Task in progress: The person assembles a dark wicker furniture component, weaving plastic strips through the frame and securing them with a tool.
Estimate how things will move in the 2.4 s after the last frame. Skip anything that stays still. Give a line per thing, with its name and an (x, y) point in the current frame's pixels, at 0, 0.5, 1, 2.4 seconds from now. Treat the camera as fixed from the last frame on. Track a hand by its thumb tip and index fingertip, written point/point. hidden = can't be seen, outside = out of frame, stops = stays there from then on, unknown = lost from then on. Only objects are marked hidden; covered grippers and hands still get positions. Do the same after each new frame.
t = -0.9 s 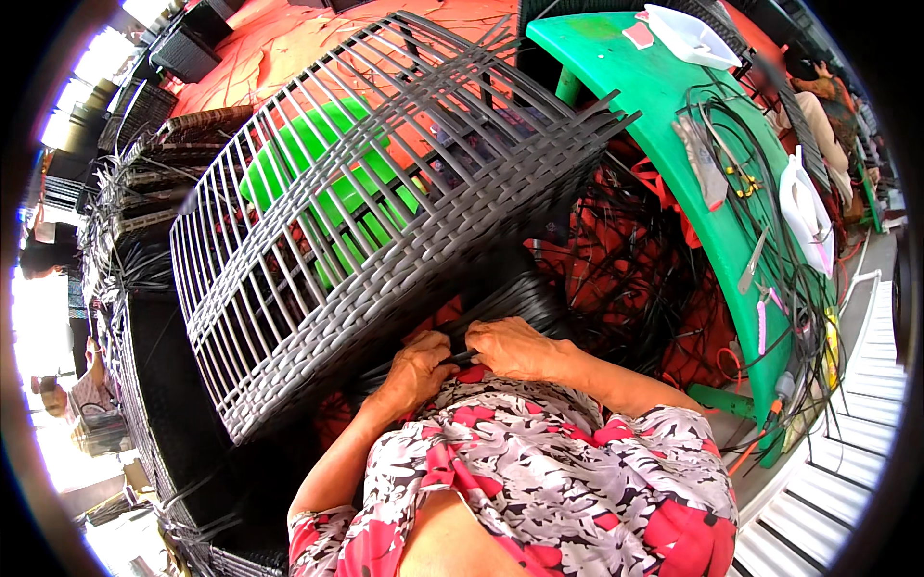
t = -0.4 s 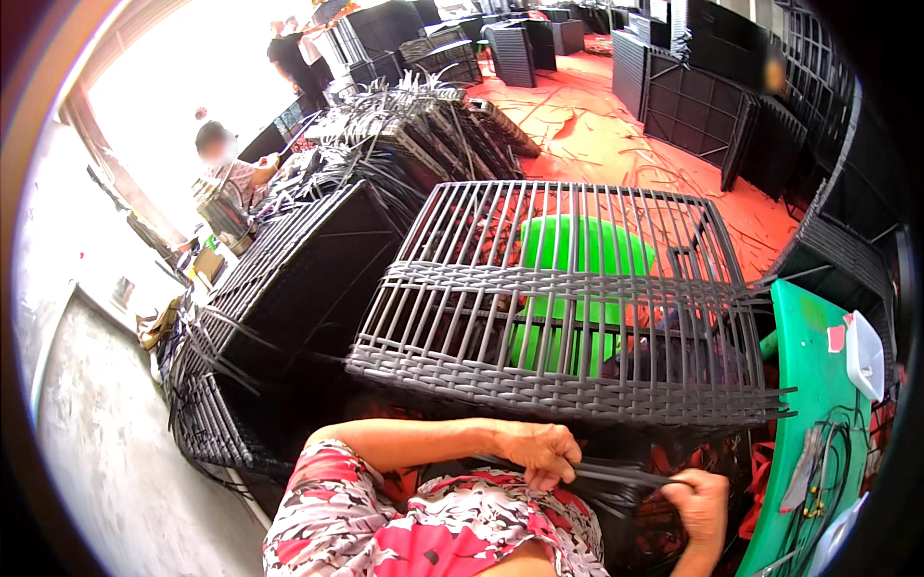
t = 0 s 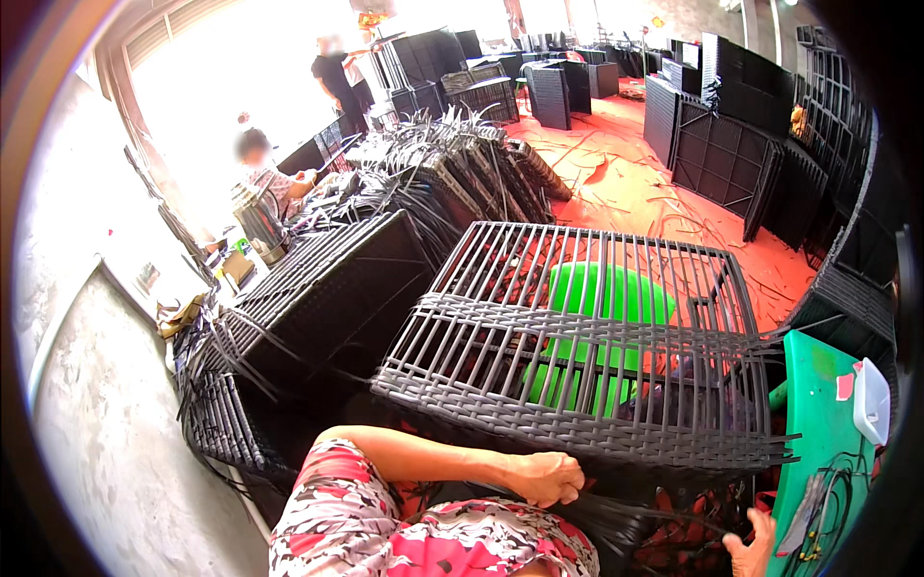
bunch of dark plastic wicker strips: (624, 506) (630, 507) (595, 524) (601, 530)
left hand: (567, 500)/(555, 502) (578, 498)/(560, 502) (584, 522)/(582, 514) (587, 510)/(587, 507)
right hand: (729, 536)/(745, 516) (683, 522)/(685, 516) (605, 522)/(606, 513) (600, 534)/(598, 531)

